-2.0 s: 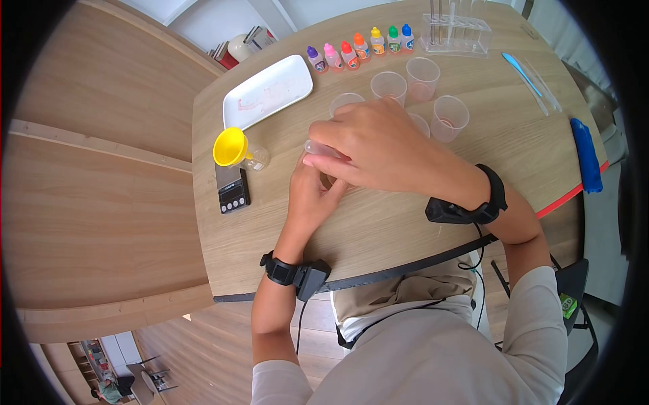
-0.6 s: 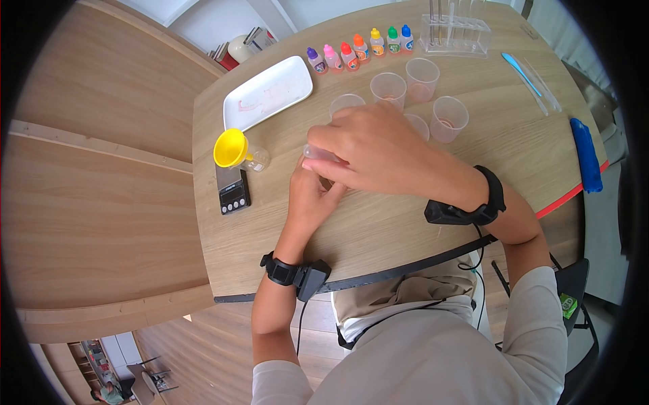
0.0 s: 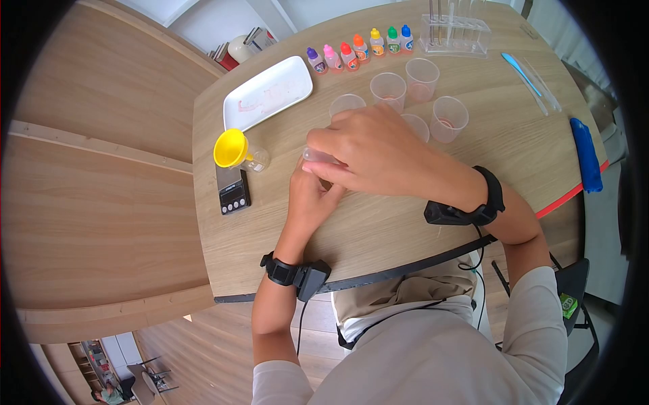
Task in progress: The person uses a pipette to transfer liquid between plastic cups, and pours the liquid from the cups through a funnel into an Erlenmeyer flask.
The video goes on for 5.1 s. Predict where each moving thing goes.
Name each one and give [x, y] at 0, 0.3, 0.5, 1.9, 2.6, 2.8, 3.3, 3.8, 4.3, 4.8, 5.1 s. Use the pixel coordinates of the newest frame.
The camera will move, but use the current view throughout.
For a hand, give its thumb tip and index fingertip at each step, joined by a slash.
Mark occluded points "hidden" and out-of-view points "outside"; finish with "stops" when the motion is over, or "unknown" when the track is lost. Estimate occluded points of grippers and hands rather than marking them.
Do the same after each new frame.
clear plastic pipette: [322, 159] [320, 162] [317, 165] [367, 103] [383, 49] [373, 60] [359, 82] [351, 98] [382, 113] [380, 121] [377, 121]
clear Erlenmeyer flask with pink liquid: [328, 182] [327, 185] [326, 187] [336, 164] stops
left hand: [347, 178]/[339, 160] [345, 177]/[338, 159] [344, 179]/[336, 158] [357, 173]/[335, 143] stops
right hand: [313, 168]/[335, 154] [313, 171]/[331, 157] [313, 177]/[326, 161] [349, 95]/[374, 92] [370, 27]/[374, 40] [361, 37]/[367, 47] [345, 62]/[353, 64] [335, 78]/[365, 89] [362, 103]/[389, 104] stops

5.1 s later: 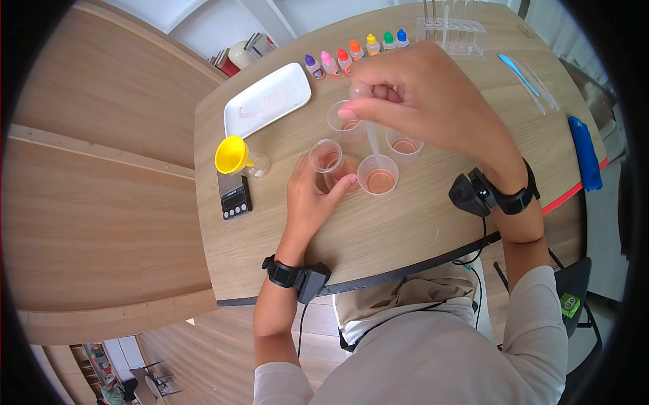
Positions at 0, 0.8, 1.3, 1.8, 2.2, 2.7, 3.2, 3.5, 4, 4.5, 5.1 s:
clear plastic pipette: [369, 128] [364, 79] [344, 99] [337, 133] [329, 155] [324, 171] [329, 145] [332, 137] [393, 58] [399, 85] [365, 105]
clear Erlenmeyer flask with pink liquid: [333, 168] [334, 167] [332, 167] [325, 167] [324, 172] [324, 181] [326, 171] [327, 168] [331, 167] stops
left hand: [355, 178]/[332, 150] [354, 180]/[332, 150] [353, 179]/[330, 149] [346, 172]/[327, 151] [337, 173]/[322, 151] [332, 176]/[323, 153] [347, 172]/[326, 149] [348, 174]/[328, 151] stops
right hand: [350, 114]/[379, 109] [354, 53]/[365, 62] [339, 91]/[344, 85] [328, 134]/[346, 126] [329, 158]/[340, 148] [335, 170]/[340, 165] [323, 148]/[337, 136] [323, 130]/[336, 121] [384, 20]/[396, 38] [375, 67]/[406, 71] [359, 109]/[370, 103]

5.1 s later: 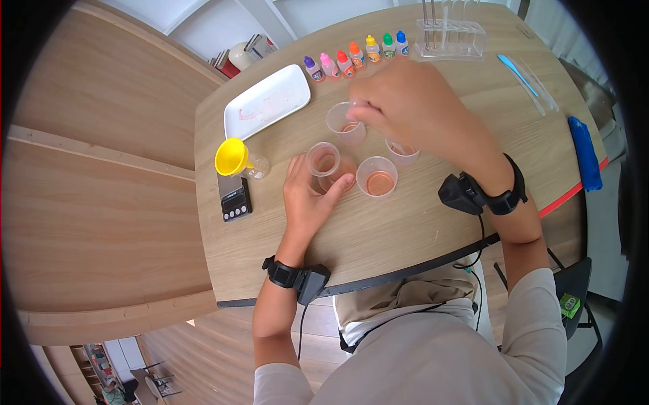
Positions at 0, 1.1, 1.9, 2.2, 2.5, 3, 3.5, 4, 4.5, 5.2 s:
clear plastic pipette: [363, 107] [362, 104] [325, 143] [323, 161] [324, 163] [321, 167] stops
clear Erlenmeyer flask with pink liquid: [331, 168] [333, 169] [324, 176] [322, 179] [322, 179] [319, 179] [316, 179] [316, 180] [317, 184] [321, 185]
clear plastic cup: [403, 149] [391, 131] stops
left hand: [351, 177]/[329, 152] [354, 181]/[332, 154] [346, 175]/[326, 151] [336, 179]/[321, 153] [335, 175]/[321, 157] [339, 177]/[320, 155] [338, 176]/[320, 154] [339, 175]/[322, 157] [338, 177]/[323, 157] [344, 181]/[329, 159]
right hand: [357, 111]/[368, 106] [340, 83]/[368, 88] [323, 154]/[334, 140] [322, 171]/[338, 159] [325, 172]/[340, 161] [324, 175]/[324, 164] [324, 171]/[326, 158] [329, 171]/[326, 163] [319, 177]/[324, 167] [322, 173]/[333, 169]

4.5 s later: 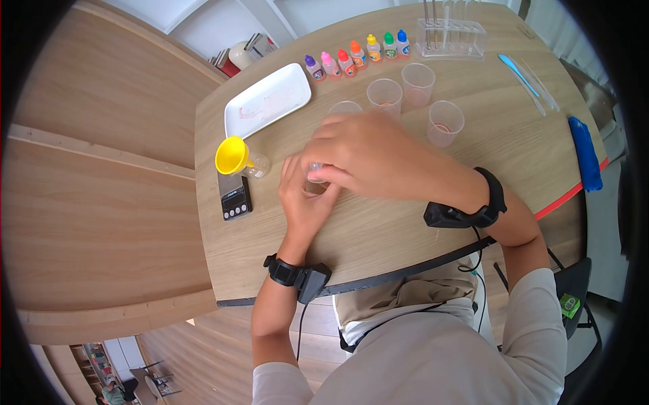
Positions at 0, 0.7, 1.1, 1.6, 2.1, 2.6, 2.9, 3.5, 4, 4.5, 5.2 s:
clear plastic pipette: [316, 167] [320, 165] [318, 168] [315, 172] [315, 171] [315, 170] [314, 170] [317, 168] [365, 75] [386, 66] [382, 75]
clear Erlenmeyer flask with pink liquid: [317, 182] [322, 183] [320, 185] [319, 186] [319, 186] [320, 185] [320, 185] [320, 185] [330, 167] stops
right hand: [320, 175]/[325, 166] [323, 172]/[334, 167] [320, 173]/[329, 165] [317, 175]/[322, 167] [314, 177]/[321, 167] [317, 175]/[325, 167] [316, 173]/[327, 168] [317, 175]/[330, 164] [351, 49]/[367, 62] [366, 37]/[386, 53] [354, 49]/[389, 60]

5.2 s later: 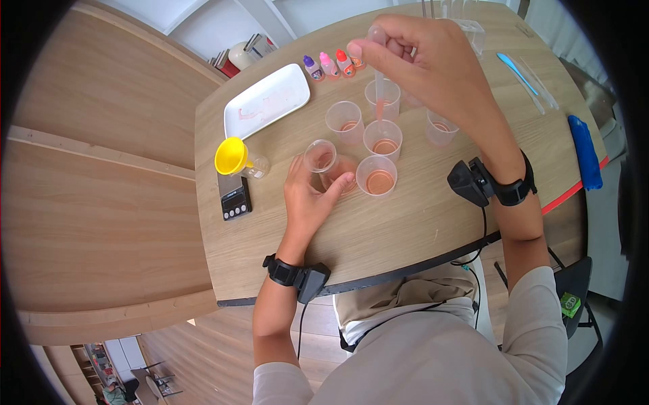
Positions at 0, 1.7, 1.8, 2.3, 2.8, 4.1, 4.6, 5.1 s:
clear plastic pipette: [379, 75] [346, 89] [346, 88] [346, 85] [345, 85] [341, 93] [334, 104] [331, 105]
right hand: [350, 50]/[386, 60] [328, 86]/[351, 83] [329, 84]/[353, 83] [329, 77]/[354, 78] [327, 77]/[352, 77] [324, 93]/[336, 80] [319, 110]/[334, 102] [317, 114]/[333, 107]

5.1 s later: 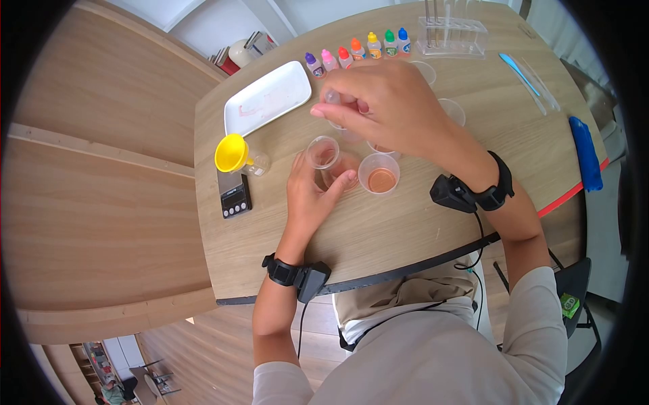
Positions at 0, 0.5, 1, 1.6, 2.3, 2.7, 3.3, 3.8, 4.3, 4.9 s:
clear plastic pipette: [335, 102] [335, 102] [334, 101] [330, 117] [337, 102] [339, 98] [339, 97] [331, 105] [330, 107] [328, 112]
right hand: [320, 112]/[336, 104] [321, 112]/[336, 104] [320, 113]/[337, 104] [318, 128]/[332, 114] [321, 106]/[337, 99] [322, 99]/[339, 94] [322, 99]/[339, 93] [317, 114]/[336, 106] [317, 117]/[335, 108] [317, 124]/[333, 112]

